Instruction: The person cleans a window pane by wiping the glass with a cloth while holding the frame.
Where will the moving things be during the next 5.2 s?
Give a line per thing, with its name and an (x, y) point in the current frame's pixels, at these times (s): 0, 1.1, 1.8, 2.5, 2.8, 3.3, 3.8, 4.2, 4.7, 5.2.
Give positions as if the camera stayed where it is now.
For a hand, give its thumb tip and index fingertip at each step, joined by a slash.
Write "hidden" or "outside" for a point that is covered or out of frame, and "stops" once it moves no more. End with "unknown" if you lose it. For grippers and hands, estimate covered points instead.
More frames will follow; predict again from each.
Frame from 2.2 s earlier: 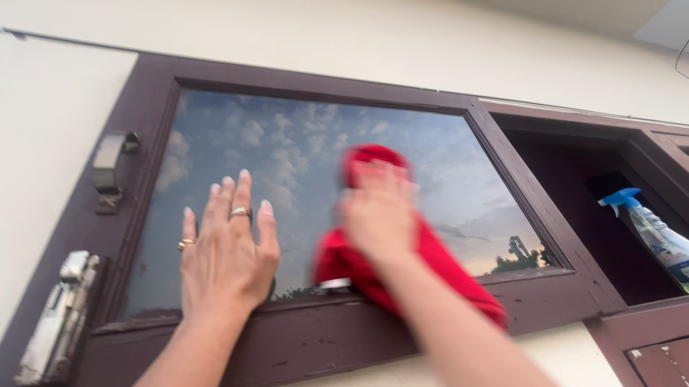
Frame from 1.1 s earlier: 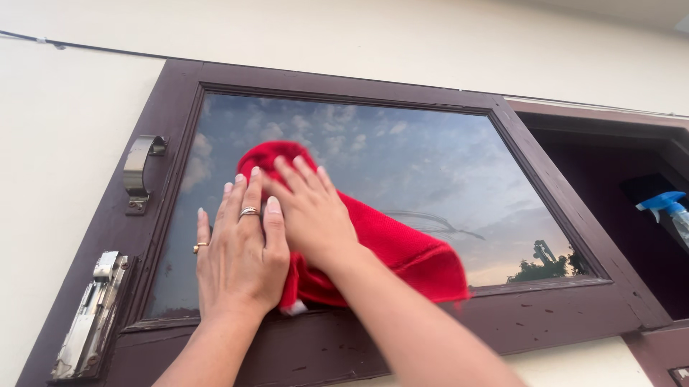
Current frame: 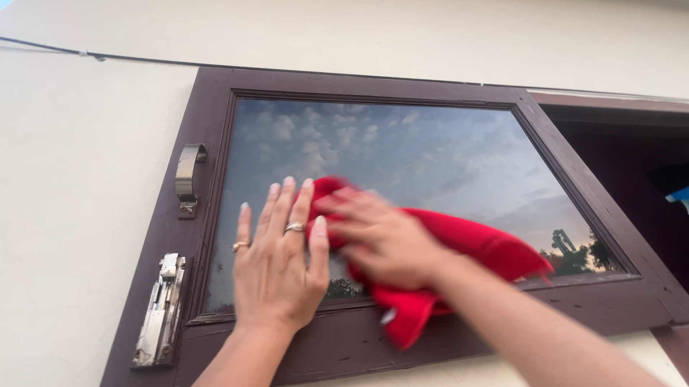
red cleaning cloth: (415, 249) (462, 296) (439, 244) (511, 256) (584, 259) (474, 207) (503, 153) (542, 204) (434, 214) (630, 266)
left hand: (316, 228)/(301, 180) (388, 249)/(367, 201) (391, 219)/(363, 181) (451, 214)/(421, 179) (466, 218)/(436, 179) (480, 165)/(449, 138) (456, 161)/(421, 134) (459, 145)/(432, 122) (395, 148)/(381, 124) (421, 210)/(397, 168)
right hand: (351, 250)/(327, 221) (370, 288)/(357, 264) (372, 218)/(367, 185) (453, 231)/(449, 199) (531, 216)/(533, 191) (415, 190)/(402, 163) (468, 122)/(472, 103) (500, 163)/(503, 141) (372, 171)/(373, 134) (574, 218)/(583, 199)

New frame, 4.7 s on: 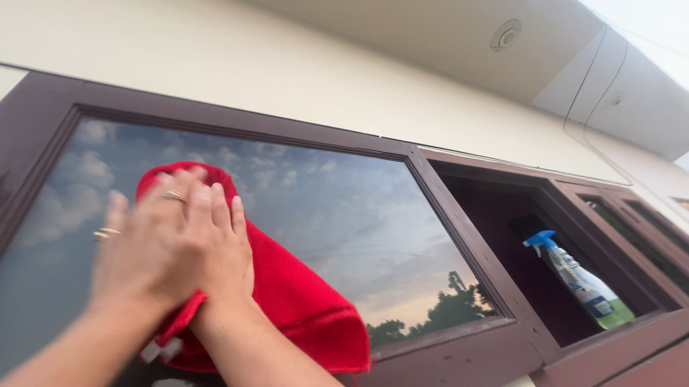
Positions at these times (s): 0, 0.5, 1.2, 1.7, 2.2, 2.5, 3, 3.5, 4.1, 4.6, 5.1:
red cleaning cloth: (264, 279) (457, 324) (460, 382) (446, 371) (360, 337) (311, 370) (266, 298) (392, 312) (342, 327) (160, 355) (424, 328)
left hand: (197, 207)/(193, 174) (195, 294)/(186, 234) (259, 307)/(245, 273) (376, 288)/(340, 310) (268, 223)/(273, 244) (199, 274)/(196, 239) (57, 276)/(49, 235) outside outside outside outside
right hand: (185, 228)/(192, 184) (414, 277)/(424, 256) (413, 312)/(413, 290) (466, 283)/(445, 270) (343, 335)/(357, 249) outside/(232, 316) (215, 233)/(234, 198) (336, 253)/(340, 225) (284, 286)/(284, 247) (106, 298)/(133, 243) (382, 264)/(399, 237)

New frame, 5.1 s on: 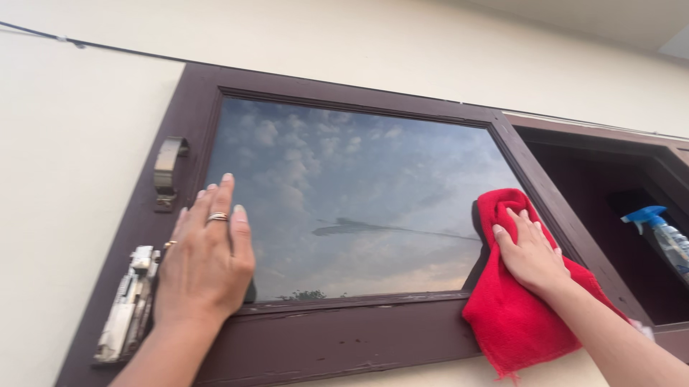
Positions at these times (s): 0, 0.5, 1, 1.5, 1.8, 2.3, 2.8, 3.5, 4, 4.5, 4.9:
red cleaning cloth: (527, 285) (298, 288) (443, 312) (363, 316) (309, 278) (339, 278) (307, 232) (286, 171) (323, 163) (367, 172) (299, 167)
brown-framed glass window sash: (371, 199) (371, 199) (393, 212) (402, 211) (394, 205) (380, 190) (383, 199) (390, 210) (368, 201) (373, 204) (379, 212)
left hand: (236, 215)/(221, 177) (203, 215)/(187, 196) (152, 220)/(139, 268) (145, 189)/(133, 244) (142, 164)/(109, 228) (105, 111)/(63, 169) (107, 71)/(85, 135) (127, 98)/(113, 159) (110, 84)/(107, 148) (101, 76)/(82, 134) (96, 79)/(68, 131)
right hand: (489, 225)/(504, 203) (243, 274)/(240, 225) (394, 260)/(402, 220) (296, 293)/(299, 241) (238, 221)/(251, 174) (269, 246)/(258, 194) (255, 177)/(261, 137) (242, 109)/(252, 85) (303, 109)/(325, 98) (345, 114)/(360, 105) (280, 100)/(298, 85)

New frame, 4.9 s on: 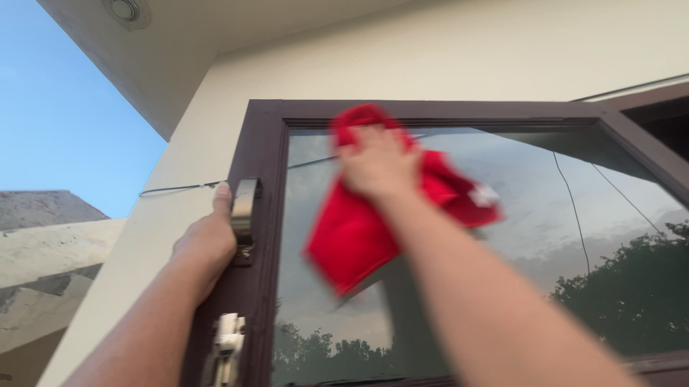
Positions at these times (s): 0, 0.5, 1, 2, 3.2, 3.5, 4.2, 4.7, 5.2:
red cleaning cloth: (382, 204) (500, 218) (389, 255) (469, 262) (542, 283) (686, 249) (532, 180) (598, 222) (481, 269)
brown-framed glass window sash: (468, 247) (459, 245) (457, 243) (468, 248) (506, 239) stops
left hand: (217, 189)/(213, 223) (206, 195)/(202, 230) (215, 209)/(213, 243) (285, 241)/(261, 228) (480, 209)/(459, 181) (496, 222)/(480, 193) (502, 207)/(476, 181) (497, 207)/(476, 181) (414, 273)/(399, 243)
right hand: (351, 151)/(364, 126) (441, 162)/(448, 138) (335, 214)/(336, 177) (418, 221)/(424, 187) (464, 280)/(460, 238) (613, 192)/(627, 163) (507, 143)/(514, 119) (557, 176)/(563, 147) (448, 235)/(455, 202)

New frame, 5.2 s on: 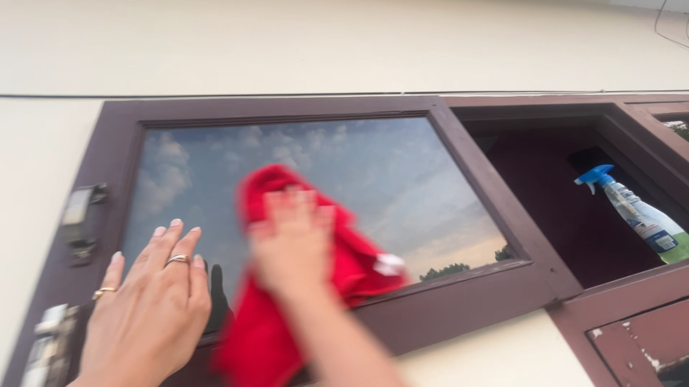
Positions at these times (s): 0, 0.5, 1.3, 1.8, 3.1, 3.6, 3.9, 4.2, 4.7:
red cleaning cloth: (296, 269) (315, 296) (190, 302) (455, 292) (396, 361) outside outside (338, 330) outside
brown-framed glass window sash: (301, 213) (301, 213) (301, 213) (301, 213) (268, 205) (262, 133) (241, 91) (194, 39) hidden
left hand: (193, 268)/(186, 233) (144, 313)/(139, 266) (128, 314)/(115, 267) (182, 305)/(170, 251) (16, 331)/outside outside outside outside outside
right hand: (263, 231)/(276, 195) (275, 255)/(281, 218) (128, 291)/(125, 237) (403, 242)/(410, 209) (328, 307)/(333, 256) (7, 372)/(61, 262) (241, 306)/(265, 233) (280, 252)/(315, 210) (279, 257)/(312, 211)

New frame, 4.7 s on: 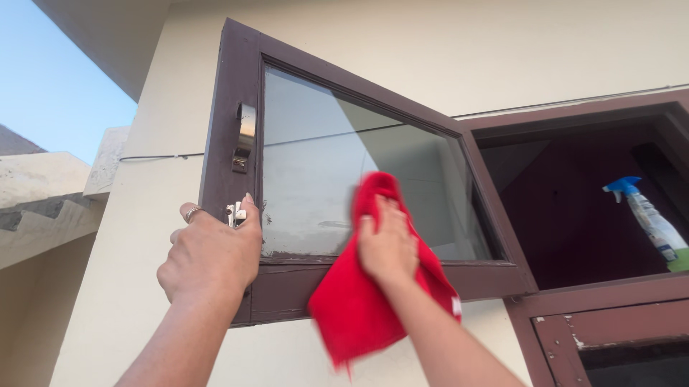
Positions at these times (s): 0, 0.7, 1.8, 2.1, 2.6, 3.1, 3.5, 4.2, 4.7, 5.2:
red cleaning cloth: (377, 274) (381, 274) (323, 222) (384, 244) (306, 227) (464, 261) (295, 225) (329, 246) (453, 271) (331, 261)
brown-framed glass window sash: (364, 177) (384, 187) (383, 176) (377, 175) (385, 177) (370, 174) (376, 173) (384, 176) stops
left hand: (249, 203)/(185, 220) (253, 209)/(183, 223) (208, 186)/(141, 205) (203, 187)/(140, 207) (211, 185)/(145, 201) (192, 186)/(126, 201) (197, 191)/(133, 213) (207, 191)/(140, 207) (210, 194)/(143, 208) (213, 205)/(141, 213)
right hand: (363, 218)/(380, 195) (370, 219)/(389, 199) (297, 178)/(307, 146) (347, 210)/(350, 178) (282, 182)/(291, 146) (445, 221)/(459, 207) (274, 184)/(286, 149) (299, 212)/(304, 174) (431, 228)/(447, 212) (293, 239)/(299, 199)

